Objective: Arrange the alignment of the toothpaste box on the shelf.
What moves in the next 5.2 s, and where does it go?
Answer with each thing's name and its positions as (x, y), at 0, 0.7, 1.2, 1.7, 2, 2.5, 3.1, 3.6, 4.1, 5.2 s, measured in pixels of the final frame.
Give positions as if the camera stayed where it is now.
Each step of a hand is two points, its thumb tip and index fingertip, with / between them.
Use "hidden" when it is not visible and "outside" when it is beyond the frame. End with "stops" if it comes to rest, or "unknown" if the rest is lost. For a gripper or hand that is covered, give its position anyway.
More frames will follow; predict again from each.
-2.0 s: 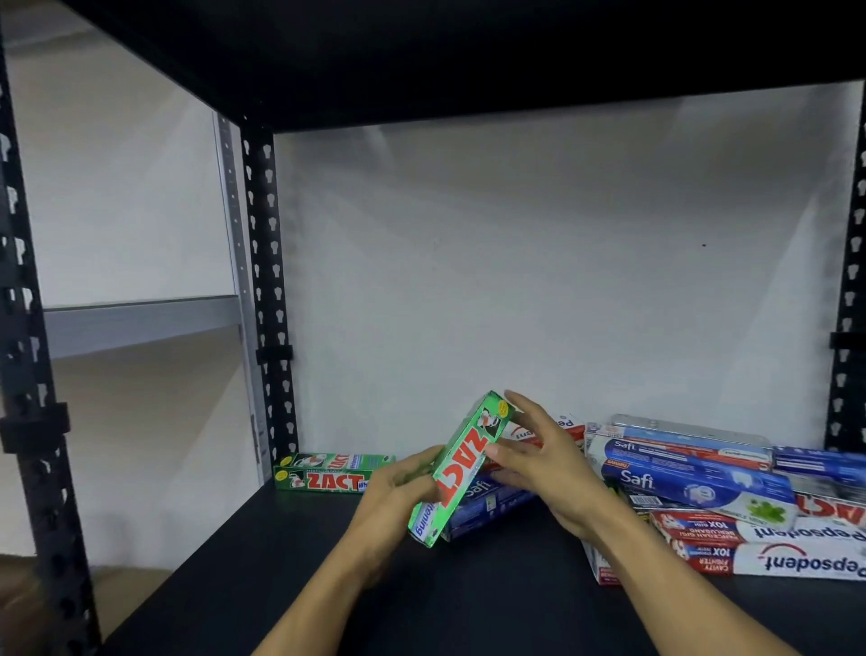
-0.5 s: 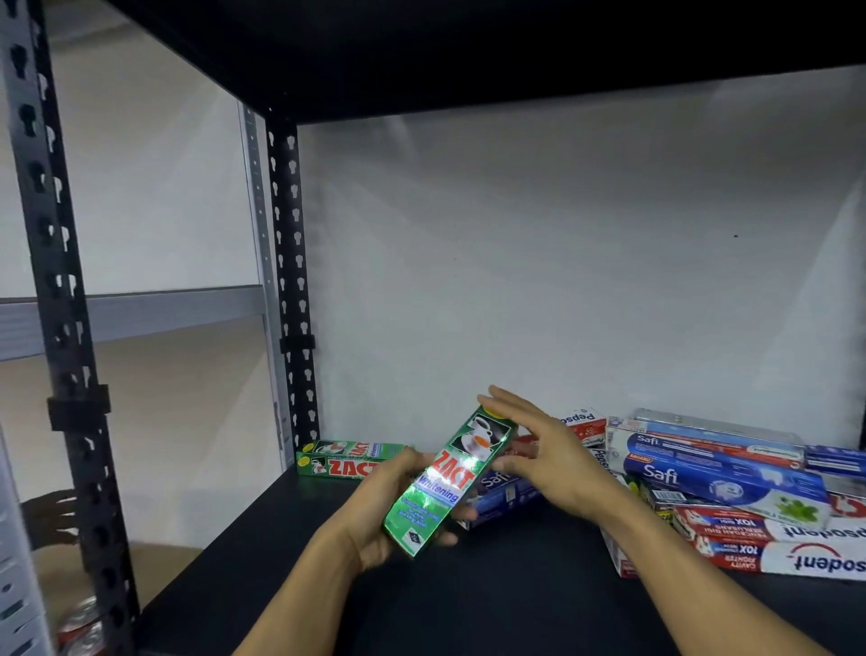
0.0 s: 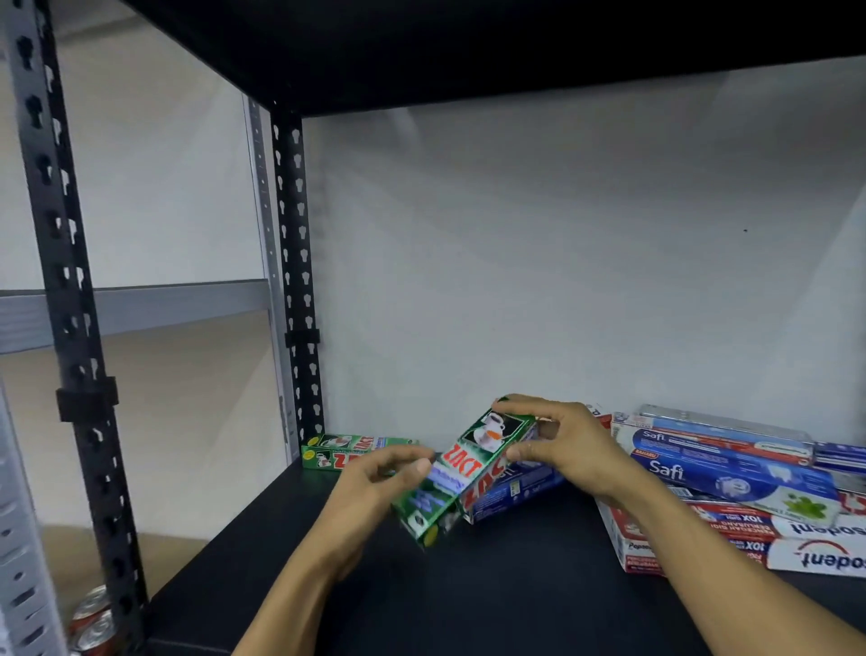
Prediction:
green Zact toothpaste box: (464, 473) (362, 456) (352, 479) (350, 481) (347, 481) (344, 481) (355, 482) (343, 475) stops
green Zact toothpaste box: hidden hidden hidden hidden hidden hidden hidden hidden (649, 464) (683, 481)
blue Safi toothpaste box: (517, 488) (517, 488) (517, 488) (517, 488) (517, 488) (517, 488) (517, 488) (523, 480) (546, 481) (574, 554)
red and white Pepsodent box: (597, 419) (597, 419) (597, 419) (597, 419) (597, 419) (597, 419) (597, 419) (597, 419) (566, 434) (526, 461)
blue Safi toothpaste box: (732, 479) (732, 479) (732, 479) (732, 479) (732, 479) (732, 479) (732, 479) (744, 468) (800, 486) outside
left hand: (435, 463)/(433, 453) (365, 460)/(327, 434) (309, 485)/(288, 465) (306, 480)/(296, 458) (297, 479)/(287, 462) (297, 479)/(289, 463) (321, 466)/(315, 436) (574, 482)/(562, 437) (540, 474)/(543, 454) (660, 470)/(641, 450)
right hand: (505, 458)/(494, 406) (400, 501)/(387, 442) (393, 498)/(390, 448) (394, 495)/(397, 453) (389, 496)/(390, 455) (388, 498)/(392, 454) (435, 460)/(424, 426) (641, 457)/(640, 409) (758, 505)/(731, 442) (717, 476)/(699, 436)

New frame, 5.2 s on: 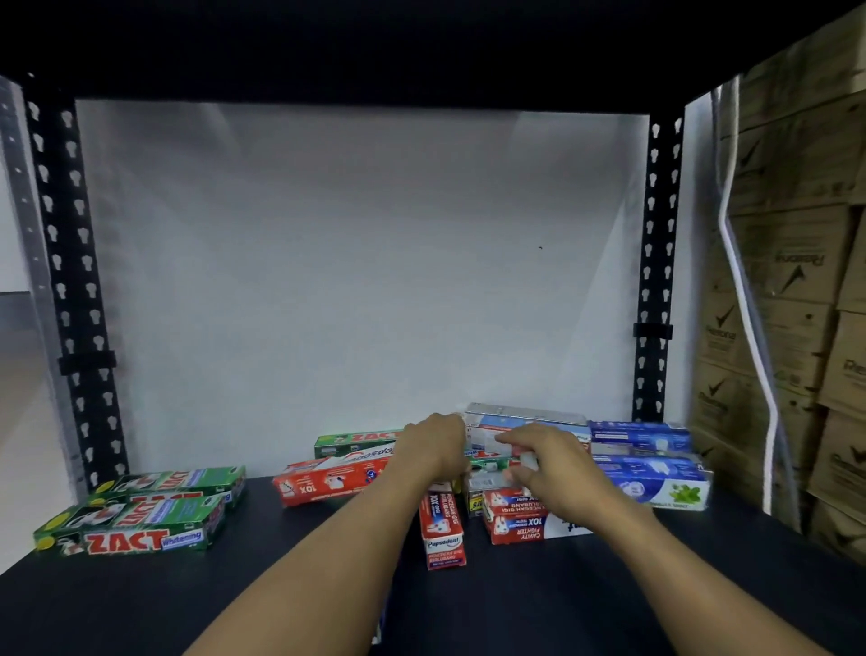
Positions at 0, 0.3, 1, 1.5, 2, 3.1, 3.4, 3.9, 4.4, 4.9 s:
green Zact toothpaste box: (487, 471) (492, 470) (425, 418) (301, 440) (146, 511) (88, 572) (86, 572) (88, 572) (96, 572) (74, 568)
left hand: (471, 463)/(459, 447) (468, 453)/(467, 445) (365, 383)/(380, 386) (242, 471)/(232, 413) (64, 546)/(53, 499) outside outside outside (15, 554)/(53, 501) (324, 426)/(324, 413)
right hand: (507, 464)/(497, 429) (507, 457)/(502, 418) (465, 447)/(455, 392) (358, 462)/(359, 408) (207, 530)/(214, 470) (153, 596)/(156, 530) (148, 598)/(154, 532) (155, 597)/(161, 534) (201, 509)/(203, 459) (402, 431)/(406, 429)

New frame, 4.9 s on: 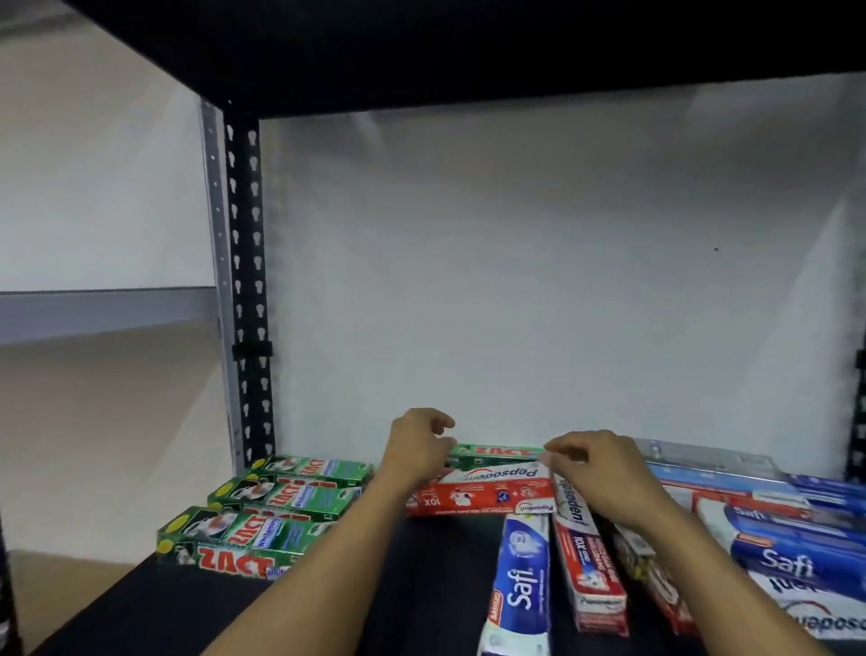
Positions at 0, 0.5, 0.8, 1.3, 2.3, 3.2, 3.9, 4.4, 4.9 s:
green Zact toothpaste box: (497, 454) (507, 458) (505, 440) (493, 429) (387, 474) (237, 575) (238, 573) (240, 571) (214, 564)
blue Safi toothpaste box: (520, 584) (520, 584) (520, 584) (520, 584) (520, 584) (520, 584) (520, 584) (520, 584) (495, 652)
left hand: (453, 435)/(452, 421) (461, 461)/(455, 445) (455, 438)/(465, 414) (413, 438)/(434, 407) (323, 514)/(283, 452) (126, 603)/(126, 574) (124, 598)/(120, 588) (119, 597)/(119, 587) (310, 551)/(334, 506)
right hand: (543, 454)/(544, 451) (561, 449)/(551, 431) (566, 442)/(562, 415) (551, 469)/(544, 419) (462, 515)/(450, 465) (268, 646)/(271, 572) (268, 647)/(266, 574) (265, 649)/(263, 576) (432, 587)/(437, 516)

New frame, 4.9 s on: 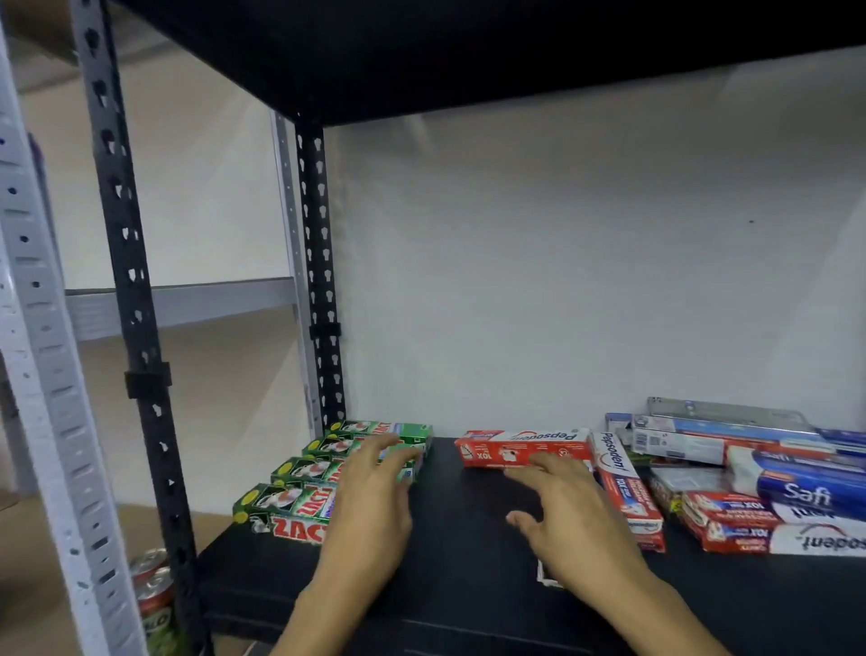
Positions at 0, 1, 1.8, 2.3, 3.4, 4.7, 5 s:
blue Safi toothpaste box: (552, 561) (596, 511) (804, 413) outside outside stops
red and white Pepsodent box: (525, 448) (554, 448) (648, 374) (763, 394) (773, 404) (729, 403) (729, 403)
left hand: (400, 483)/(416, 449) (524, 464)/(540, 427) (615, 396)/(629, 348) (748, 397)/(763, 366) (752, 412)/(760, 392) outside (858, 462)/(860, 409)
right hand: (501, 507)/(501, 456) (619, 545)/(618, 500) (847, 467)/(841, 436) outside outside outside outside

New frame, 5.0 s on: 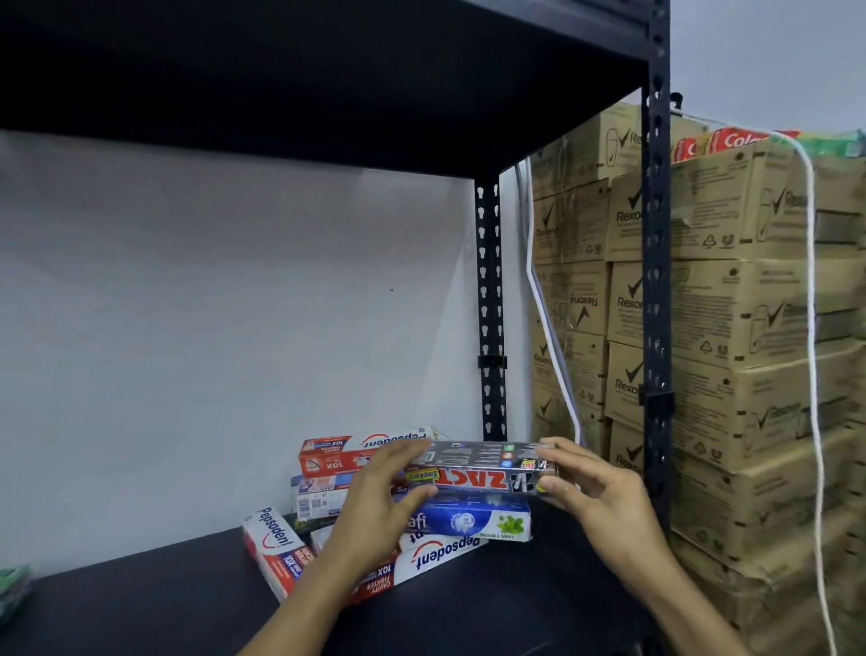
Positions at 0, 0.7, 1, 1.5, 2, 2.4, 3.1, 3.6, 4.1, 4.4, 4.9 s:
silver Zact Smokers box: (480, 467) (294, 493) (194, 525) (113, 561) (118, 585) (128, 574) (129, 562) (126, 562) (125, 560) (140, 555) (113, 572)
left hand: (433, 485)/(433, 442) (243, 522)/(213, 467) (139, 532)/(121, 507) (95, 540)/(37, 545) (76, 571)/(39, 565) (97, 579)/(65, 562) (95, 581)/(87, 568) (93, 578)/(79, 568) (89, 584)/(82, 579) (114, 565)/(120, 516) (278, 521)/(288, 485)
right hand: (541, 489)/(538, 453) (368, 492)/(367, 467) (270, 525)/(273, 516) (188, 576)/(213, 512) (187, 596)/(215, 517) (203, 585)/(232, 530) (214, 541)/(206, 547) (213, 537)/(201, 540) (218, 546)/(204, 522) (260, 475)/(249, 448) (415, 450)/(387, 428)

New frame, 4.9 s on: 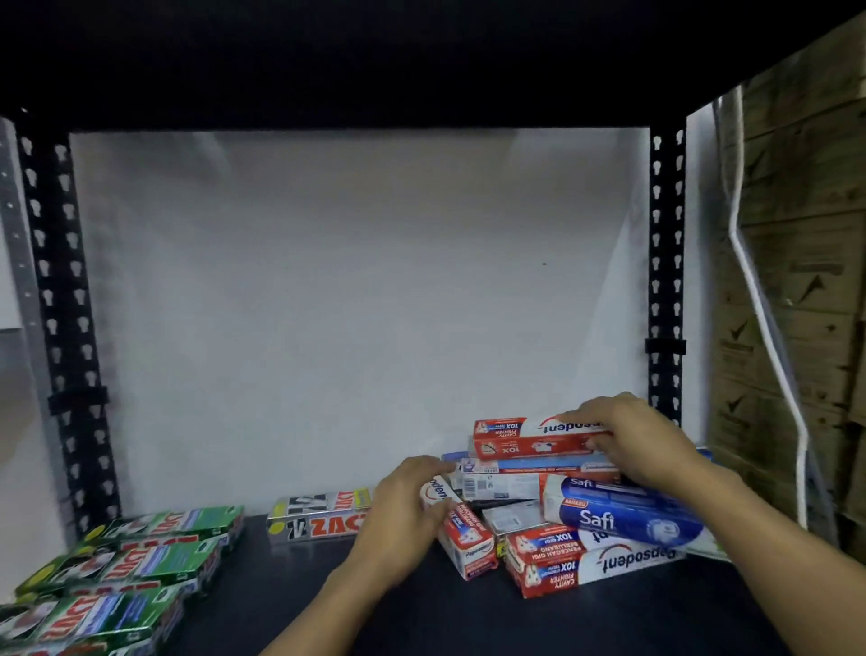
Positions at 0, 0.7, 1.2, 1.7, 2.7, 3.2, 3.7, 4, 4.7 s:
red and white Pepsodent box: (541, 436) (663, 587) (670, 610) (661, 606) stops
red and white Pepsodent box: (457, 527) (468, 565) stops
silver Zact Smokers box: hidden (539, 457) (539, 457) (539, 457) (543, 454) (537, 453) (476, 462) (432, 509) (332, 472)
light blue and red toothpaste box: (539, 477) (539, 487) (588, 549) (697, 545) (659, 522) (598, 535) stops
left hand: (450, 499)/(458, 464) (474, 489)/(483, 460) (480, 535)/(497, 497) (555, 507)/(566, 475) (507, 484)/(503, 441) (491, 479)/(495, 444) (448, 514)/(436, 462) (423, 533)/(417, 501) (338, 530)/(348, 457)
right hand: (589, 442)/(555, 414) (734, 602)/(686, 544) (734, 627)/(693, 577) (716, 521)/(704, 470) (649, 493)/(635, 470) (594, 475)/(572, 444) (533, 460)/(510, 412) (473, 468)/(455, 424) (390, 531)/(392, 465)

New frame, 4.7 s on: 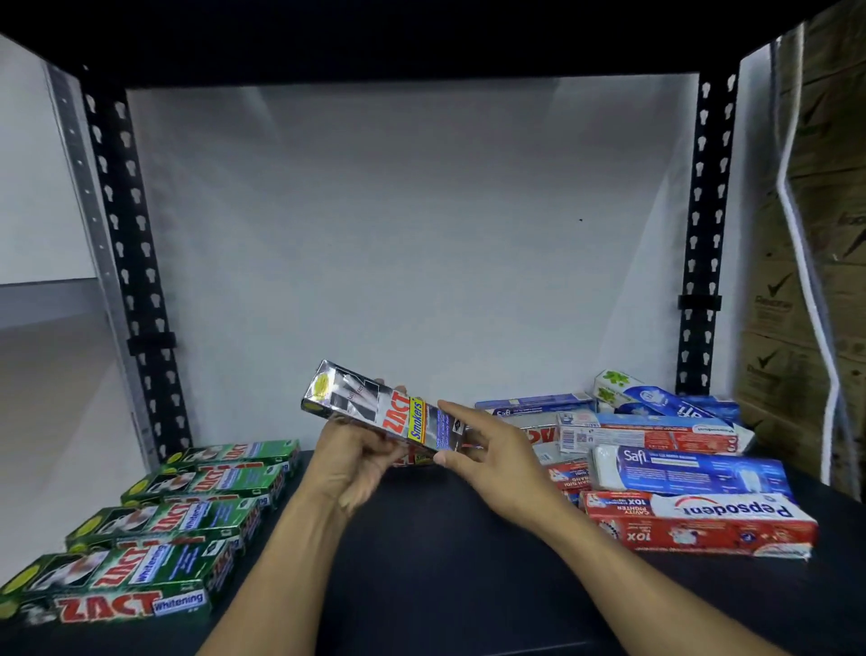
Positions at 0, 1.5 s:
silver Zact Smokers box: (383, 407) (385, 479)
left hand: (391, 456)/(397, 395) (325, 485)/(316, 472)
right hand: (438, 457)/(438, 402) (441, 485)/(432, 451)

